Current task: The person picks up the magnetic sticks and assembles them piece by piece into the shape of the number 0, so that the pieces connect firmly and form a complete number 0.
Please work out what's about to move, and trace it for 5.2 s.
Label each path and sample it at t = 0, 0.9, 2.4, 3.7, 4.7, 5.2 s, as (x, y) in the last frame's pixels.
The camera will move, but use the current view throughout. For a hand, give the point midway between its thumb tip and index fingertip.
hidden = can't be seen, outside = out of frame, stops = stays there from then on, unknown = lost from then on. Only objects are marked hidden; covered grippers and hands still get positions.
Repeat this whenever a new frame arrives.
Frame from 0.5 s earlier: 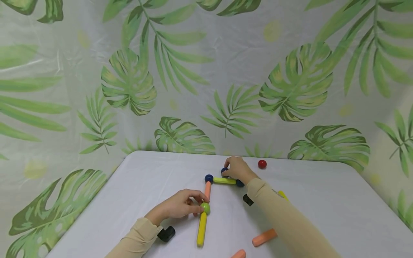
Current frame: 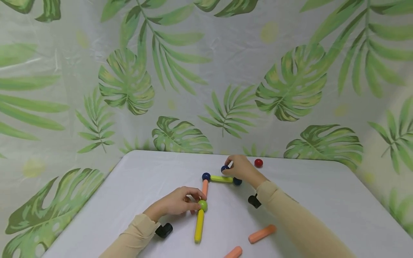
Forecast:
dark blue magnetic ball: (225, 170) (227, 195) (201, 248) (198, 244) stops
left hand: (207, 203) (207, 200) (207, 200) (208, 200) (203, 227) (203, 240)
right hand: (227, 170) (229, 195) (204, 246) (203, 242) (237, 243) (237, 251)

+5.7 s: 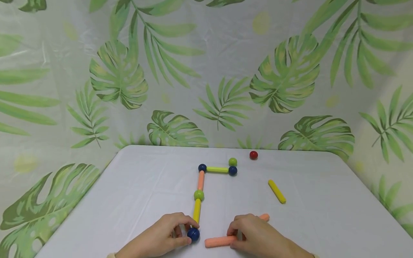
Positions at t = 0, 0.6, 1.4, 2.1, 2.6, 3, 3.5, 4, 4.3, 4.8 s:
right hand: (232, 242) (228, 239) (227, 239) (230, 229) (240, 176) (239, 158) (237, 157) (237, 161) stops

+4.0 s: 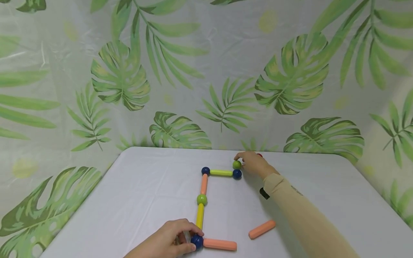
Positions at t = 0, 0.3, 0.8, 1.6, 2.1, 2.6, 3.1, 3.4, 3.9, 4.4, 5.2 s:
green magnetic ball: (237, 165) (237, 165) (240, 165) (247, 175) (250, 200) (249, 231) (246, 249) stops
right hand: (241, 164) (239, 163) (242, 165) (248, 175) (249, 200) (251, 230) (248, 248) (247, 250) (246, 250) (248, 247) (265, 226)

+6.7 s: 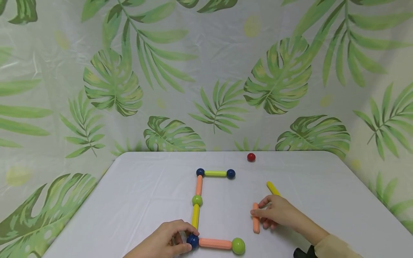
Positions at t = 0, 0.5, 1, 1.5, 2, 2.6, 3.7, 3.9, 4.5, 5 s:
pink magnetic stick: (256, 218) (257, 217) (250, 215) (242, 218) (240, 221) (237, 221) stops
left hand: (199, 239) (204, 238) (224, 241) (226, 242) (226, 243) (226, 243) (218, 176) (219, 173) stops
right hand: (257, 210) (257, 211) (252, 207) (244, 212) (241, 215) (239, 215) (256, 180) (258, 171) (256, 155) (253, 157)

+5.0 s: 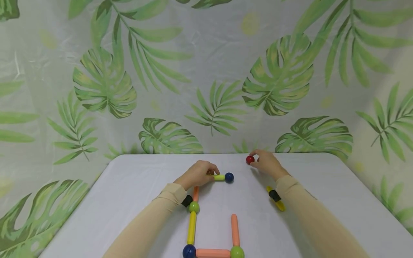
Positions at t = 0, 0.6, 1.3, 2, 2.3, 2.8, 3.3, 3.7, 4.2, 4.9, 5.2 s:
red magnetic ball: (250, 160) (249, 161) (249, 168) (246, 188) (242, 194) (240, 197) (238, 199) (238, 200) (238, 202) (237, 205) (237, 206)
left hand: (220, 177) (220, 177) (219, 177) (219, 177) (219, 177) (230, 202) (241, 242) (248, 253) (250, 256) stops
right hand: (252, 160) (250, 161) (250, 167) (247, 187) (243, 192) (241, 196) (239, 198) (239, 198) (239, 200) stops

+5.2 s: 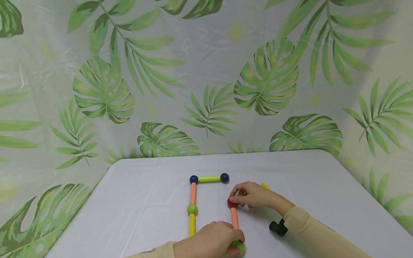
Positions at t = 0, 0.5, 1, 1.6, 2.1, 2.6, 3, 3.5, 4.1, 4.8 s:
yellow magnetic stick: (265, 186) (265, 186) (265, 186) (260, 193) (258, 192) (241, 182) (229, 176) (221, 178) (219, 181) (223, 180)
left hand: (244, 248) (243, 247) (228, 203) (212, 176) stops
right hand: (233, 199) (232, 200) (252, 183) (269, 190) (271, 194) (258, 186) (246, 182) (236, 183) (233, 188) (233, 188)

